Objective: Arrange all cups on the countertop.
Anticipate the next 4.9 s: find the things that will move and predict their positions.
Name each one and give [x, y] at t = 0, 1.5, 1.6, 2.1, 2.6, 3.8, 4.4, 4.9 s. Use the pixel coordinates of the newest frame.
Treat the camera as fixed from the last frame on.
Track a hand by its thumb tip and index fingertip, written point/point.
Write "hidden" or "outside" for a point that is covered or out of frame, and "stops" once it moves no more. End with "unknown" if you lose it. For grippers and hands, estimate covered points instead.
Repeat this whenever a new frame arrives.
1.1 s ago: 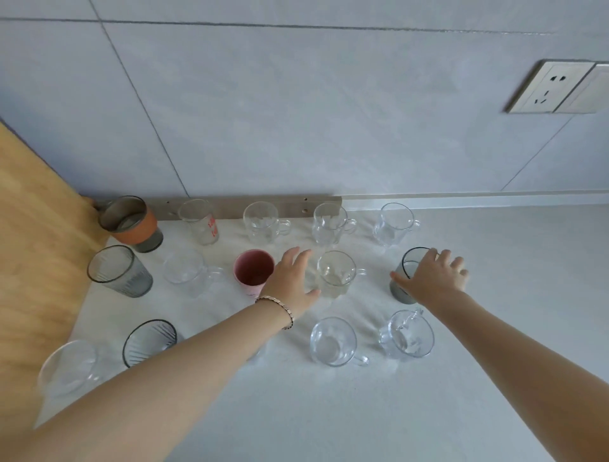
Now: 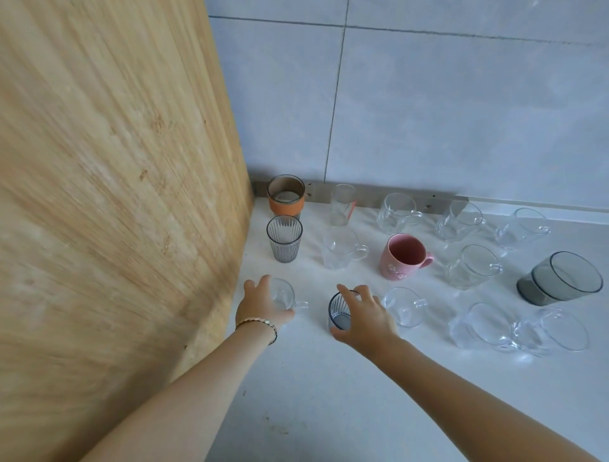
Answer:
clear glass mug: [402, 308] [404, 323] [406, 323] [416, 323] stops
clear glass mug: [483, 327] [483, 327] [483, 327] [477, 326] [482, 336] [496, 337] [492, 332] [493, 332]
clear faceted glass mug: [552, 333] [552, 333] [552, 333] [552, 333] [552, 333] [557, 333] [573, 341] [584, 345]
left hand: [292, 309]/[272, 282] [361, 323]/[340, 276] [362, 324]/[339, 274] [421, 344]/[405, 290] [413, 347]/[413, 295] [511, 355]/[492, 309] [505, 353]/[488, 306] [507, 352]/[489, 304]
right hand: [330, 324]/[338, 280] [388, 336]/[410, 294] [388, 342]/[415, 291] [466, 342]/[488, 298] [483, 363]/[475, 305] [560, 352]/[561, 307] [571, 359]/[584, 326] [578, 367]/[589, 317]

